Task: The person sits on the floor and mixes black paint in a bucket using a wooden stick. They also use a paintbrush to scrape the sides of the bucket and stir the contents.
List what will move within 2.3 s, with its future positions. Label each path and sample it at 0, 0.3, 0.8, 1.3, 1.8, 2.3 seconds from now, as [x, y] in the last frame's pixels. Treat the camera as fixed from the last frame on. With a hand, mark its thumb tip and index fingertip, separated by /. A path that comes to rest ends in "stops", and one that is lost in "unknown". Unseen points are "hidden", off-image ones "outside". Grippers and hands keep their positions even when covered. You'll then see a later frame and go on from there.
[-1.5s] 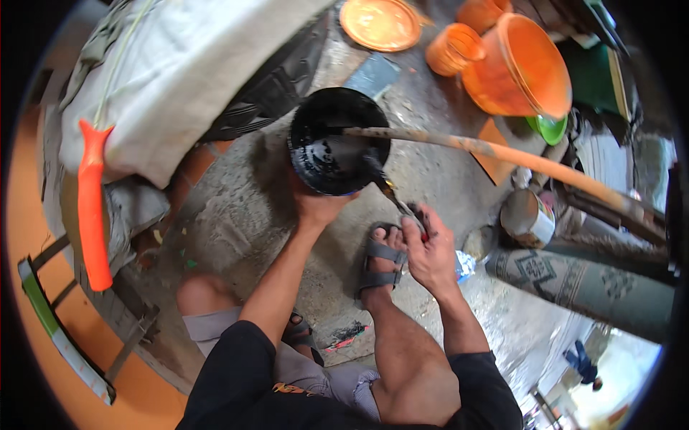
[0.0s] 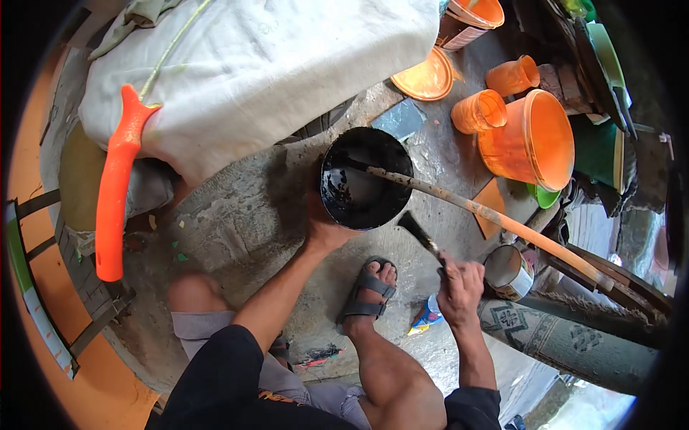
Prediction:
paintbrush with black bristles: [424, 239] [425, 238] [460, 279] [460, 304] [483, 326] [494, 312]
left hand: [373, 217]/[338, 168] [363, 221]/[334, 175] [354, 225]/[306, 185] [379, 245]/[313, 209] [388, 200]/[323, 173] [366, 214]/[311, 191]
right hand: [447, 270]/[442, 252] [439, 268]/[440, 250] [474, 305]/[464, 304] [480, 317]/[478, 310] [494, 342]/[489, 341] [504, 329]/[500, 324]

